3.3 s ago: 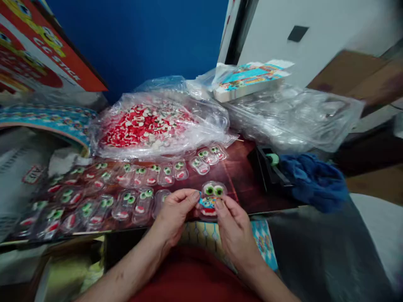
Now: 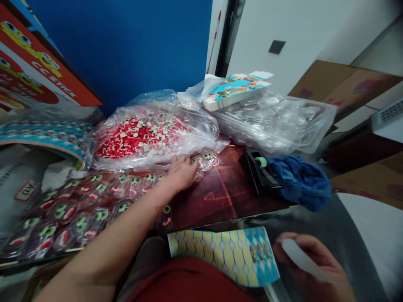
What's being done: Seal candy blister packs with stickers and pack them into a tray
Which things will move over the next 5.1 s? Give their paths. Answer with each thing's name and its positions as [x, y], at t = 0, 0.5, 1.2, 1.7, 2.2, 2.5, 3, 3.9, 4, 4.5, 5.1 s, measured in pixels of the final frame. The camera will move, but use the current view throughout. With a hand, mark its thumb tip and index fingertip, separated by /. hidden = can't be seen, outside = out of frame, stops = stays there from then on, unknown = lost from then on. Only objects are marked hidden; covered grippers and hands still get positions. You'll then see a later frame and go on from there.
clear candy blister pack: [196, 174] [209, 198] [209, 198] [209, 198] [209, 198] [209, 198] [208, 196] [203, 204] [205, 202] [219, 219] [202, 216]
blue printed sticker strip: hidden [270, 239] [208, 206] [207, 202] [211, 198] [212, 199] [207, 201] [208, 207] [209, 206] [222, 221] [207, 220]
left hand: [200, 176]/[196, 166] [203, 198]/[205, 192] [201, 206]/[200, 203] [199, 203]/[200, 202] [204, 197]/[205, 196] [205, 198]/[206, 197] [213, 214]/[217, 207] [210, 199]/[203, 197] [200, 196]/[185, 185] [212, 213]/[214, 210] [210, 209]/[205, 210]

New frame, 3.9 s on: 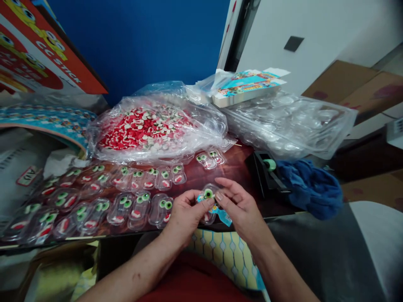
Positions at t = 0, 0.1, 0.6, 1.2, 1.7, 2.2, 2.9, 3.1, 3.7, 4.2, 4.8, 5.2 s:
clear candy blister pack: [208, 204] [210, 202] [227, 222] [207, 217] [207, 217] [200, 201] [218, 226] [219, 239] hidden hidden hidden hidden
yellow and blue sticker sheet: [220, 253] [220, 253] [220, 253] [220, 253] [220, 253] [220, 253] [220, 253] [220, 253] [220, 253] [238, 254] [234, 258] [234, 257]
blue printed sticker strip: [213, 208] [215, 206] [230, 224] [213, 222] [213, 220] [200, 207] [215, 215] [216, 224] hidden hidden hidden hidden
left hand: [216, 199]/[208, 196] [207, 196]/[190, 182] [220, 216]/[222, 212] [217, 211]/[211, 210] [215, 213]/[210, 210] [206, 201]/[201, 196] [207, 223]/[214, 217] [202, 229]/[216, 223] [229, 226]/[237, 198] [240, 254]/[239, 254] [239, 244]/[238, 247] [239, 240]/[234, 243]
right hand: [216, 195]/[215, 182] [221, 193]/[220, 182] [233, 204]/[232, 191] [218, 205]/[219, 190] [223, 221]/[214, 191] [213, 209]/[208, 207] [228, 231]/[221, 218] [231, 240]/[220, 233] unknown

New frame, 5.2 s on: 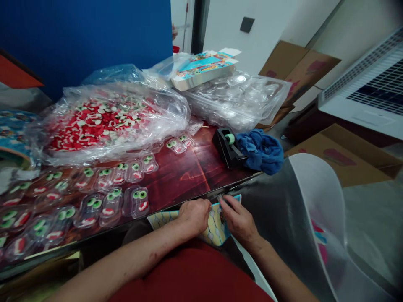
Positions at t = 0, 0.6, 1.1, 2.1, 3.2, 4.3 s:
clear candy blister pack: [176, 146] [176, 146] [173, 145] [186, 173] stops
yellow and blue sticker sheet: [209, 223] [210, 222] [199, 223] stops
blue printed sticker strip: [222, 201] [237, 239] [223, 221] [193, 183] [189, 176] [191, 180]
left hand: [210, 207]/[208, 212] [208, 211]/[210, 208] [192, 163]/[187, 155] [190, 191]/[187, 189] [181, 176]/[179, 183] [183, 181]/[177, 181]
right hand: [227, 210]/[218, 199] [250, 248]/[243, 244] unknown

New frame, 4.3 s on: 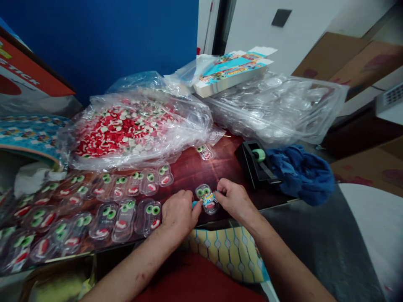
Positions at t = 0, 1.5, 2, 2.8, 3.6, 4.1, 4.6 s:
clear candy blister pack: [207, 199] [189, 206] [183, 209] [195, 193] [196, 204] hidden hidden
yellow and blue sticker sheet: [220, 250] [220, 250] [220, 250] [220, 250] [220, 250] [220, 250] [235, 254]
blue printed sticker strip: [208, 200] [191, 208] [183, 212] [192, 199] [196, 208] hidden hidden
left hand: [200, 200]/[193, 199] [193, 200]/[190, 203] [187, 202]/[185, 203] [182, 194]/[182, 187] [189, 200]/[186, 192] [234, 236]/[234, 210] [237, 242]/[241, 227]
right hand: [217, 192]/[220, 194] [195, 196]/[198, 183] [197, 211]/[191, 181] [198, 196]/[191, 191] [201, 203]/[200, 216] unknown

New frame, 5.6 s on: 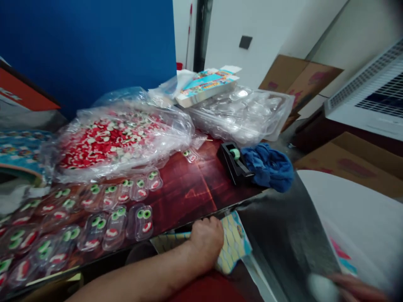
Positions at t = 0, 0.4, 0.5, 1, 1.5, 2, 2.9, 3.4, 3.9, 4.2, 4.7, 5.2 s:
clear candy blister pack: [190, 156] [194, 154] [195, 158] [194, 192] stops
yellow and blue sticker sheet: [217, 243] [209, 243] stops
blue printed sticker strip: hidden [257, 221] [241, 212] [217, 211] [203, 193] [201, 189] [195, 191] [193, 192] [194, 192] [194, 193] [187, 193] [200, 191]
left hand: [215, 232]/[217, 227] [198, 155]/[193, 150] [198, 157]/[193, 153] [188, 184]/[194, 191] [194, 189]/[194, 186] [194, 185]/[194, 183] [188, 191]/[188, 189] [191, 196]/[188, 187] [190, 200]/[194, 195] [194, 203]/[194, 199] [196, 204]/[198, 207] [170, 177]/[186, 191]

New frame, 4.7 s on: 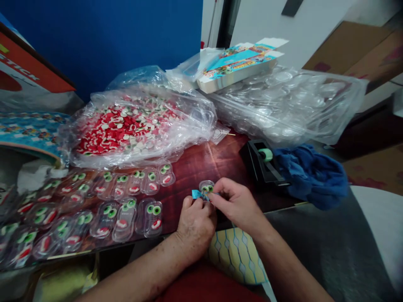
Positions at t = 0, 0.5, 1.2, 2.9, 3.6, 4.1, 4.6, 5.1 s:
clear candy blister pack: [207, 191] [207, 191] [207, 191] hidden [199, 206] [182, 208] [179, 203] [189, 199]
blue printed sticker strip: [203, 196] [223, 204] [209, 195] [204, 197] [203, 206] [184, 210] [179, 206] [185, 201]
left hand: [212, 209]/[213, 212] [185, 178]/[202, 195] [199, 191]/[198, 194] unknown
right hand: [211, 192]/[215, 197] [236, 204]/[244, 204] [219, 191]/[223, 196] [215, 187]/[212, 176] [207, 195]/[207, 174] [192, 212]/[199, 173] [194, 206]/[197, 174] [188, 199]/[182, 193]

